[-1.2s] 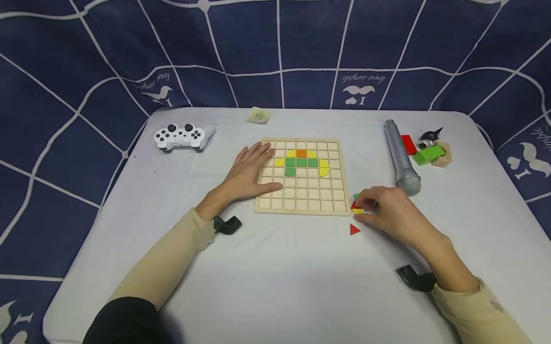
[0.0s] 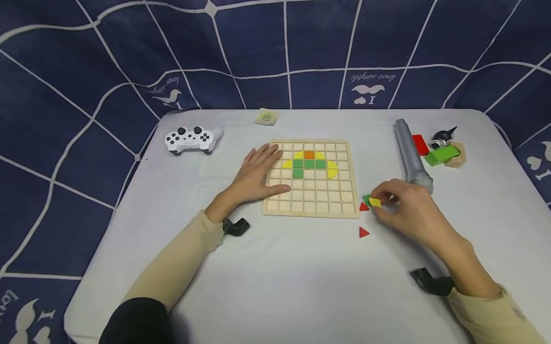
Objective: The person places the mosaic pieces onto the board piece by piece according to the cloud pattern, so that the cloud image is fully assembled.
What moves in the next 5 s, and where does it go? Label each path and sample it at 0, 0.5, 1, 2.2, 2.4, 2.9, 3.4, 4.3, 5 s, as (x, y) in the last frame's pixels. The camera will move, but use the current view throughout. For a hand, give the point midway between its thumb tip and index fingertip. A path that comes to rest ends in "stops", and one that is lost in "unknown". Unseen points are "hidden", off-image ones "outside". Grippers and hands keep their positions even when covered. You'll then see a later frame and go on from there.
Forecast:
yellow quarter-circle tile: (375, 203) (344, 188) (287, 167) (287, 173) stops
green square tile: (366, 199) (366, 199) (366, 199) (366, 199) (366, 199) (366, 199) (366, 199) (356, 188) (308, 174)
right hand: (374, 206) (341, 191) (284, 170) (296, 171) (313, 170) (361, 187) (368, 196) (357, 190) (307, 173)

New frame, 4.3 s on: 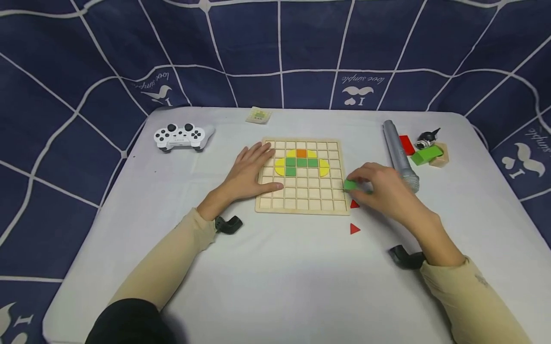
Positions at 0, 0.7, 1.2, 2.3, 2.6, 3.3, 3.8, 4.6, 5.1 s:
green square tile: (350, 185) (302, 172) stops
green square tile: (371, 194) (371, 194) (371, 194) (373, 198) (371, 199) (332, 173) (313, 172) stops
right hand: (350, 187) (301, 171) (298, 184) (370, 202) (368, 202) (328, 175) (309, 171) (324, 164) (325, 167)

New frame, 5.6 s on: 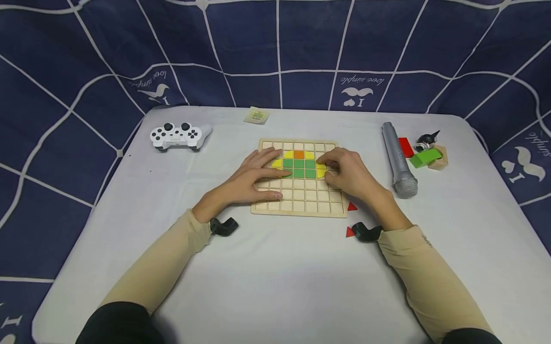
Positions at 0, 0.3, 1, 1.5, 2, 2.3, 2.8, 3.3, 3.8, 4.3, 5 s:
red triangle tile: (352, 207) (352, 207) (352, 207) (355, 209) (326, 182) (304, 180) (300, 185) stops
red triangle tile: (384, 193) (384, 193) (384, 193) (384, 193) (384, 193) (384, 193) (384, 193) (384, 193) hidden hidden (369, 202)
left hand: (281, 185) (280, 177) (261, 157) stops
right hand: (323, 169) (324, 167) (354, 207) (354, 211) (325, 186) (301, 183) (297, 186) (310, 192) (360, 193) (367, 201) (363, 204)

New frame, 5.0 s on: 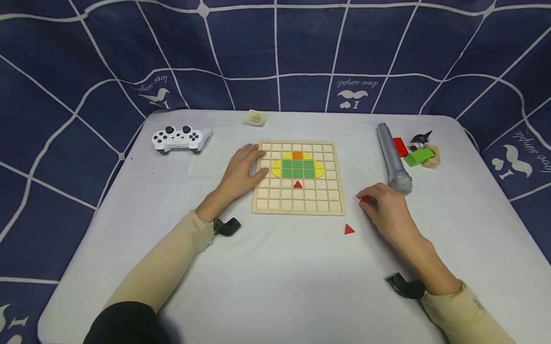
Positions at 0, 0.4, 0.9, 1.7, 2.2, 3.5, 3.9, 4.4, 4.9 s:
red triangle tile: (366, 200) (331, 183) (310, 185) stops
red triangle tile: (349, 229) (349, 229) (349, 229) (349, 229) (348, 225) (288, 182) stops
right hand: (360, 201) (325, 186) (307, 185) (312, 190) (343, 229) (282, 185) (281, 186) (299, 189) (309, 175)

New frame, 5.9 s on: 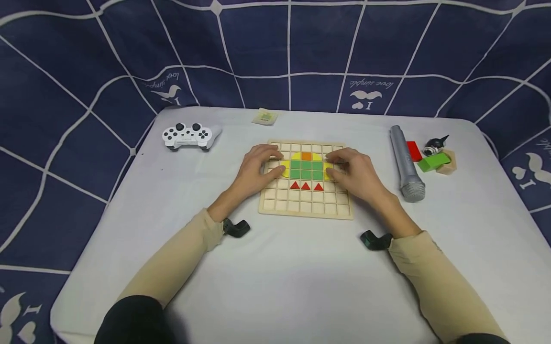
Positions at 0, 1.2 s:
right hand: (326, 164) (309, 167)

